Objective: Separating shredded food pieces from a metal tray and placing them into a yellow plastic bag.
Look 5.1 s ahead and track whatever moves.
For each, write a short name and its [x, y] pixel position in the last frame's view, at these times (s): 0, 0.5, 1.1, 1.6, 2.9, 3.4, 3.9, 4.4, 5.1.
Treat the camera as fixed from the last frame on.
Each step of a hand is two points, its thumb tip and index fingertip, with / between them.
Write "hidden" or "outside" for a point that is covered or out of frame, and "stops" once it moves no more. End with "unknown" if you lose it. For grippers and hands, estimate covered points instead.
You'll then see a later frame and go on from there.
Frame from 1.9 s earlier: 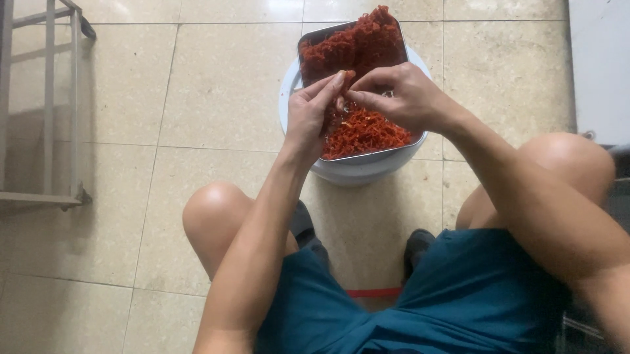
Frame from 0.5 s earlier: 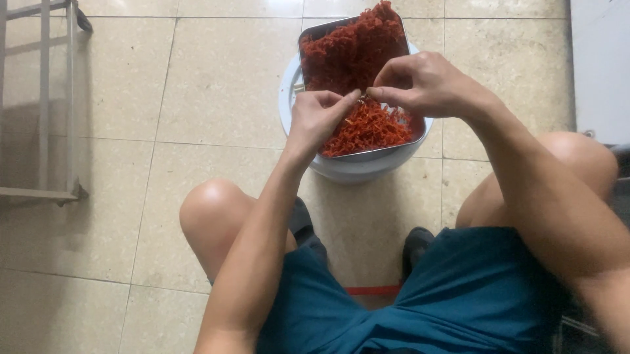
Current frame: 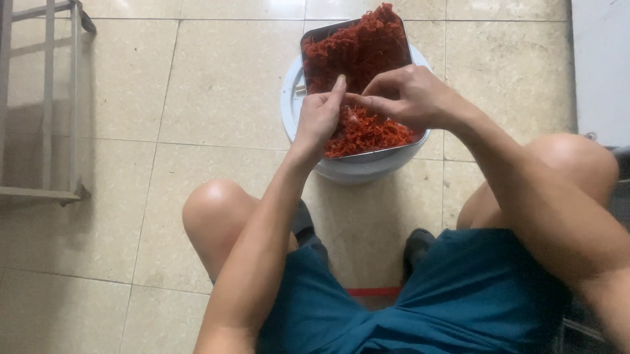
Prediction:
small clump of red shredded food: [352, 102] [358, 92] [350, 91] [361, 81] [358, 83] [371, 80] [364, 80] [365, 91] [353, 83]
left hand: [341, 80]/[361, 106] [336, 76]/[360, 95] [347, 74]/[369, 95] [348, 77]/[358, 96] [355, 86]/[358, 81] [361, 90]/[364, 91] [354, 90]/[358, 87] [358, 94]/[366, 93] [347, 74]/[353, 107]
right hand: [359, 105]/[365, 108] [370, 94]/[365, 87] [360, 95]/[363, 97] [377, 62]/[374, 84] [365, 85]/[367, 78] [374, 68]/[373, 74] [380, 82]/[380, 84] [369, 88]/[371, 83] [363, 85]/[361, 82]

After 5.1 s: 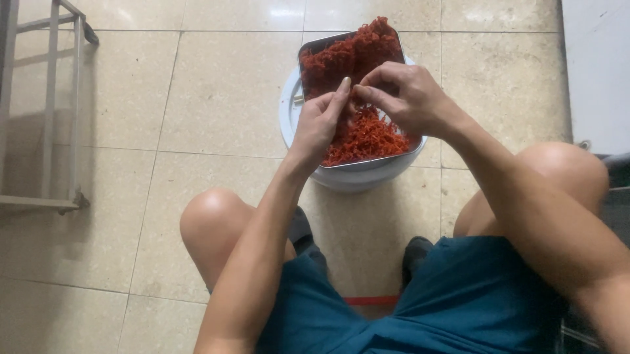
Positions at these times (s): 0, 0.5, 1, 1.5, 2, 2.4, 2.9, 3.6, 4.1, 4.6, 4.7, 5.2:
small clump of red shredded food: [352, 93] [360, 89] [359, 90] [357, 88] [359, 91] [358, 83] [358, 88] [342, 87] [358, 108] [357, 104] [356, 102] [348, 101]
left hand: [346, 85]/[352, 117] [349, 91]/[362, 96] [353, 98]/[358, 90] [351, 96]/[357, 90] [355, 104]/[360, 92] [343, 96]/[347, 87] [348, 97]/[353, 92] [335, 94]/[335, 87] [357, 115]/[352, 113] [335, 85]/[353, 109] [328, 84]/[353, 106] [341, 77]/[361, 83]
right hand: [362, 96]/[360, 93] [370, 88]/[373, 89] [366, 84]/[370, 90] [364, 90]/[365, 89] [366, 83]/[369, 88] [375, 74]/[377, 77] [369, 90]/[364, 90] [371, 103]/[369, 100] [382, 109]/[368, 105] [362, 98]/[363, 103] [362, 95]/[362, 101] [352, 104]/[351, 101]

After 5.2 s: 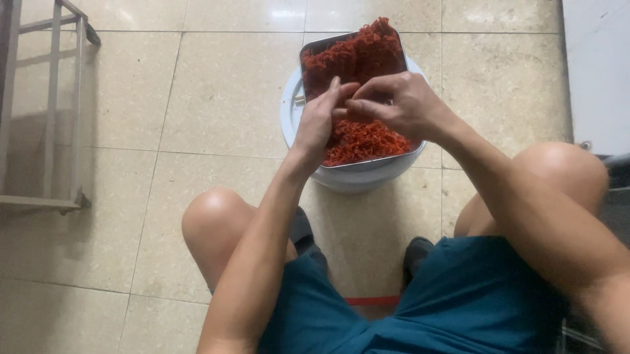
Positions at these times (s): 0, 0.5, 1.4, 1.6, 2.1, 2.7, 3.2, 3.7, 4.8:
small clump of red shredded food: [348, 100] [362, 96] [360, 100] [360, 110] [355, 104] [349, 96] [347, 95] [354, 104] [358, 81]
left hand: [342, 76]/[362, 82] [350, 104]/[356, 100] [355, 107]/[360, 97] [362, 119]/[357, 118] [336, 75]/[354, 83] [348, 92]/[355, 99] [342, 92]/[348, 101] [349, 104]/[354, 103] [352, 82]/[352, 80]
right hand: [353, 103]/[351, 100] [369, 88]/[358, 73] [370, 94]/[355, 68] [364, 104]/[359, 94] [340, 123]/[337, 105] [347, 110]/[343, 94] [349, 103]/[343, 82] [354, 109]/[355, 105] [359, 81]/[362, 75]

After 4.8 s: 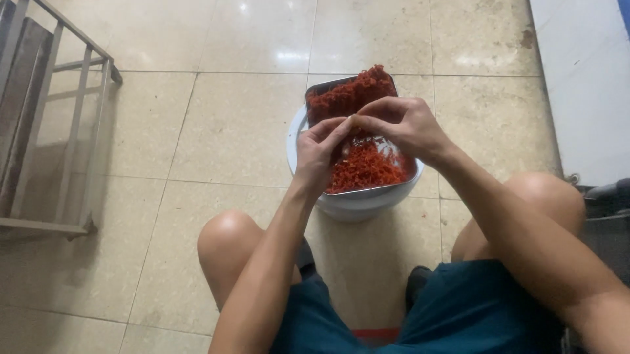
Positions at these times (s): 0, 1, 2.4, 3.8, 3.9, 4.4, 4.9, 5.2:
small clump of red shredded food: [354, 121] [356, 127] [355, 124] [348, 132] [351, 133] [345, 133] [346, 132] [351, 125]
left hand: [349, 122]/[349, 120] [356, 135]/[356, 126] [351, 132]/[357, 137] [343, 130]/[348, 135] [347, 132]/[349, 139] [339, 128]/[346, 135] stops
right hand: [355, 122]/[358, 116] [358, 123]/[359, 124] [363, 129]/[360, 125] [358, 136]/[353, 133] [359, 131]/[358, 134] [355, 137]/[349, 134] [354, 135]/[348, 134] [360, 120]/[359, 122]

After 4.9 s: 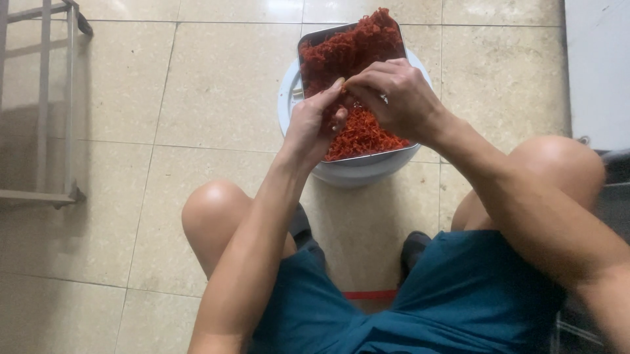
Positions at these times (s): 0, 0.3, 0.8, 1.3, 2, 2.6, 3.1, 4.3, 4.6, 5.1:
small clump of red shredded food: [345, 88] [350, 79] [340, 84] [344, 88] [344, 71] [347, 78] [347, 82] [349, 83] [350, 79] [351, 77]
left hand: [337, 83]/[345, 90] [338, 83]/[348, 88] [333, 78]/[339, 86] [338, 82]/[345, 92] [330, 77]/[339, 86] [335, 81]/[341, 76] [338, 83]/[345, 82] stops
right hand: [354, 90]/[347, 89] [361, 72]/[359, 75] [370, 83]/[352, 75] [357, 96]/[351, 87] [360, 77]/[352, 75] [358, 81]/[352, 80] [355, 85]/[351, 84] [358, 83]/[356, 89] [360, 74]/[360, 80] [372, 60]/[372, 66]

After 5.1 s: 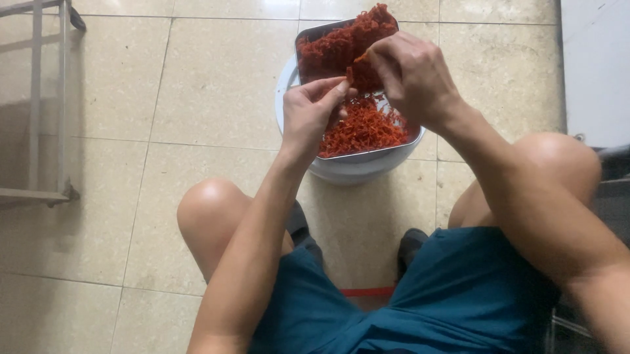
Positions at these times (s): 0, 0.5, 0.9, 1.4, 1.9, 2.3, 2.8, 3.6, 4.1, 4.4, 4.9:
small clump of red shredded food: [350, 73] [351, 72] [346, 73] [351, 74] [340, 78] [345, 74] [354, 81] [355, 83] [361, 88] [360, 100] hidden
left hand: [344, 88]/[345, 79] [346, 85]/[350, 79] [345, 82]/[347, 78] [345, 85]/[351, 80] [335, 85]/[337, 83] [339, 83]/[345, 80] [354, 90]/[357, 89] [347, 90]/[354, 88] [357, 92]/[362, 90] [349, 105]/[355, 114] [340, 123]/[339, 127]
right hand: [372, 56]/[372, 62] [357, 84]/[354, 77] [368, 75]/[360, 69] [363, 83]/[357, 71] [368, 77]/[365, 73] [370, 91]/[362, 81] [365, 89]/[357, 82] [368, 87]/[369, 95] [366, 78]/[369, 82] [383, 98]/[379, 91] [375, 102]/[363, 100]

